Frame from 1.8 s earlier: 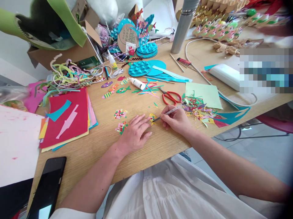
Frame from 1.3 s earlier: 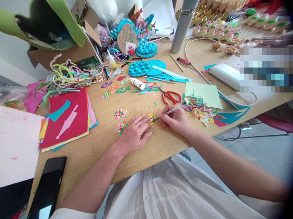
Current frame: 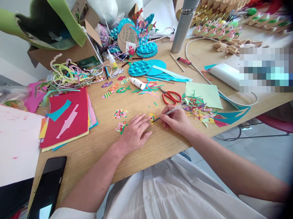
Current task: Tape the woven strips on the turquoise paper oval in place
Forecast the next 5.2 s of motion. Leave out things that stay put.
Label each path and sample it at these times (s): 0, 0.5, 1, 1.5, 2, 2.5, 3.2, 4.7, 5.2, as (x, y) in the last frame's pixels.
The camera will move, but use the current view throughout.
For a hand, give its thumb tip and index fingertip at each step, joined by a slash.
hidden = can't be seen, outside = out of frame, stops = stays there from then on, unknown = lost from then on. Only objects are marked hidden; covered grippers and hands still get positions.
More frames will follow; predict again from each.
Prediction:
left hand: (150, 132)/(152, 128) (145, 131)/(152, 127) (143, 131)/(151, 127) (143, 131)/(151, 127) stops

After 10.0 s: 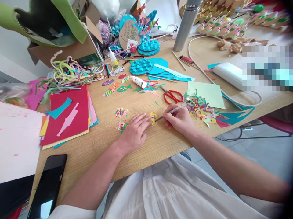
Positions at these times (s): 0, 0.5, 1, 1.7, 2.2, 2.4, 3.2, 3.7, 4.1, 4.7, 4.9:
gray pen: (170, 113) (172, 111) (174, 109) (174, 110) (172, 111) (170, 109) (171, 106) (170, 108) stops
left hand: (142, 131)/(152, 126) (142, 131)/(153, 126) (142, 130)/(153, 124) (144, 129)/(155, 121) (149, 131)/(155, 125) (150, 133)/(156, 129) (148, 132)/(153, 130) (149, 132)/(155, 128) (148, 132)/(155, 128) stops
right hand: (163, 117)/(166, 116) (163, 115)/(168, 115) (164, 112)/(169, 112) (165, 110)/(170, 111) (162, 114)/(166, 114) (160, 112)/(164, 112) (160, 112)/(165, 111) (160, 116)/(164, 114) stops

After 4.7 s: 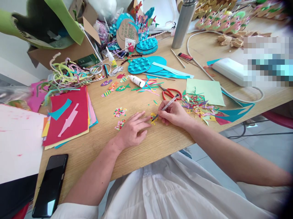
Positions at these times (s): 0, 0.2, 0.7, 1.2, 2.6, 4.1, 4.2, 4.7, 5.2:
gray pen: (166, 107) (165, 107) (165, 107) (165, 108) (166, 108) (159, 110) (159, 111) (163, 113) (158, 112)
yellow paper fish with colored dots: (154, 118) (154, 118) (154, 117) (153, 118) (154, 118) (148, 118) stops
left hand: (145, 131)/(152, 127) (144, 131)/(152, 127) (145, 131)/(152, 127) (145, 131)/(152, 127) (144, 131)/(152, 127) (141, 129)/(150, 118) (141, 129)/(150, 118) (139, 125)/(148, 115) (138, 125)/(147, 115)
right hand: (157, 116)/(160, 113) (157, 116)/(160, 113) (157, 116)/(160, 113) (157, 116)/(160, 113) (158, 116)/(161, 114) (154, 115)/(151, 110) (155, 115)/(150, 110) (159, 115)/(155, 112) (154, 117)/(150, 111)

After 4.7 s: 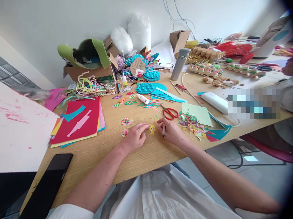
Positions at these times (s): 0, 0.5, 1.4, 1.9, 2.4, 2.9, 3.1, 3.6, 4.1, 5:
gray pen: (164, 126) (160, 125) (153, 115) (148, 115) (147, 117) (149, 116) (148, 117) (150, 115) (148, 117) (153, 114)
yellow paper fish with colored dots: (152, 129) (152, 128) (140, 123) (135, 121) (135, 123) (136, 121) (136, 121) (137, 121) (136, 122) (111, 102)
left hand: (144, 134)/(152, 126) (143, 133)/(151, 126) (140, 123)/(137, 118) (137, 121)/(133, 116) (138, 122)/(135, 117) (137, 120)/(134, 116) (137, 120)/(133, 116) (136, 119)/(131, 116) (138, 122)/(134, 116) (112, 102)/(111, 100)
right hand: (160, 128)/(157, 124) (156, 128)/(153, 123) (143, 121)/(144, 116) (138, 119)/(138, 115) (137, 122)/(138, 117) (139, 120)/(140, 115) (139, 121)/(140, 116) (140, 117)/(140, 114) (138, 122)/(139, 116) (147, 115)/(144, 110)

